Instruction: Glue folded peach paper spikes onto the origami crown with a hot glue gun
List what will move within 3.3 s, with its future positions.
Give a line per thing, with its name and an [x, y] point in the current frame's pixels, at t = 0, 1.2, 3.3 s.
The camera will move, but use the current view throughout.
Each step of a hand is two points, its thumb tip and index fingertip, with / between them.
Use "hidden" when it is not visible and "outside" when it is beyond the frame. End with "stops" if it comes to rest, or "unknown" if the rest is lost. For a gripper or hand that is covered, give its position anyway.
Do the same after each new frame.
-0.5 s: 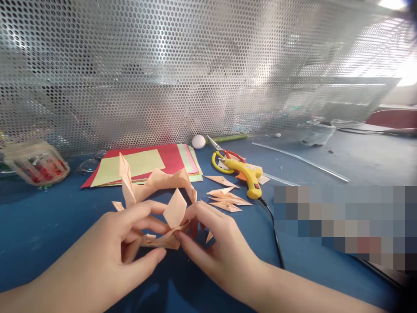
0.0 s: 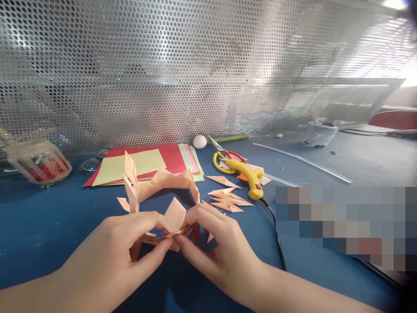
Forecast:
peach origami crown: [163, 202] [165, 204] [156, 193]
folded peach paper spike: [174, 216] [171, 227] [155, 214]
left hand: [164, 237]/[169, 246] [162, 243]/[169, 257] [147, 221]/[151, 234]
right hand: [180, 236]/[182, 240] [182, 239]/[176, 243] [243, 183]/[245, 187]

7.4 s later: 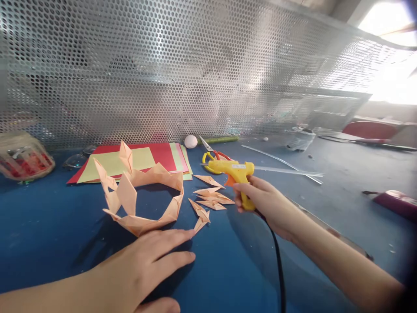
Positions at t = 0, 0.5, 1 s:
yellow hot glue gun: [238, 174] [253, 168] [246, 171]
left hand: [168, 295]/[194, 254] [181, 263]/[204, 245] [195, 226]/[198, 235]
right hand: [233, 183]/[235, 183] [243, 175]/[247, 179] [239, 180]/[242, 183]

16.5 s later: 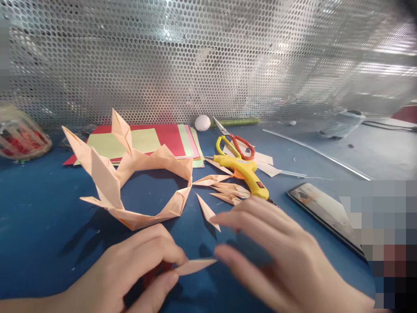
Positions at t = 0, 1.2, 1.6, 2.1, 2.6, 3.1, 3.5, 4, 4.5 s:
yellow hot glue gun: [244, 171] [258, 163] [275, 159] [278, 158] [262, 198] [249, 214] stops
folded peach paper spike: hidden hidden [174, 276] [170, 264] [166, 252] stops
right hand: [223, 238]/[216, 226] [268, 183]/[270, 166] [276, 180]/[279, 172] [262, 172]/[281, 181] [261, 211]/[282, 220] [252, 220]/[278, 238] [251, 220]/[270, 238] [252, 221]/[260, 236] [250, 220]/[260, 235]

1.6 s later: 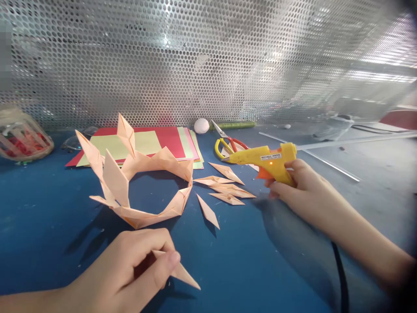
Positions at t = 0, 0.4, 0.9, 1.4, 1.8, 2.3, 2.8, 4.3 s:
yellow hot glue gun: [270, 161] [273, 160] [258, 196] [247, 211] [245, 213] [245, 213] [247, 212] [250, 212]
folded peach paper spike: [177, 270] [174, 259] [170, 247] [170, 250] [169, 250] [169, 250] [168, 249] [166, 245]
right hand: [272, 180]/[274, 173] [258, 173]/[276, 181] [257, 209]/[277, 217] [250, 217]/[273, 233] [248, 218]/[266, 234] [250, 218]/[257, 232] [248, 217]/[257, 231] [248, 215]/[261, 230]

